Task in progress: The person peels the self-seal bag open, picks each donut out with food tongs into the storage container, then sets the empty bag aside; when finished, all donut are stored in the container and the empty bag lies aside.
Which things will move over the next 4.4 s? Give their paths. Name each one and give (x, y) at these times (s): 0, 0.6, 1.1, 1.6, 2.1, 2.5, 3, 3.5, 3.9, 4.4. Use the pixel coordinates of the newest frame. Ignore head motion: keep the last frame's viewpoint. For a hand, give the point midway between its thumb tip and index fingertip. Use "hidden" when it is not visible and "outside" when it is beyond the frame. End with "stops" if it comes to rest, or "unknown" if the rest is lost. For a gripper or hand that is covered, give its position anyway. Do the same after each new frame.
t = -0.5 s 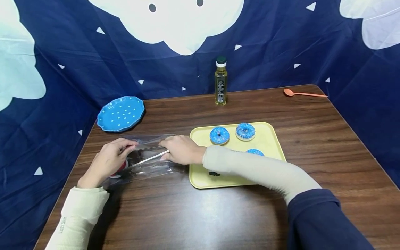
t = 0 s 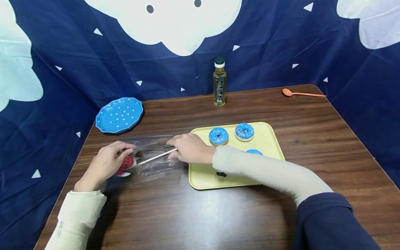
red frosted donut: (126, 163) (142, 167) (144, 164) (166, 156) (194, 153) (212, 159) (219, 160) stops
metal food tongs: (156, 152) (170, 155) (165, 154) (189, 149) (218, 150) (238, 154) (244, 156) (248, 154) (253, 153) (262, 147)
left hand: (127, 149) (128, 150) (127, 150) (128, 149) (128, 148) (129, 149) (129, 150) (129, 150) (131, 151) (138, 152)
right hand: (161, 151) (177, 153) (172, 152) (198, 147) (233, 150) (251, 156) (257, 157) (261, 154) (267, 154) (277, 154)

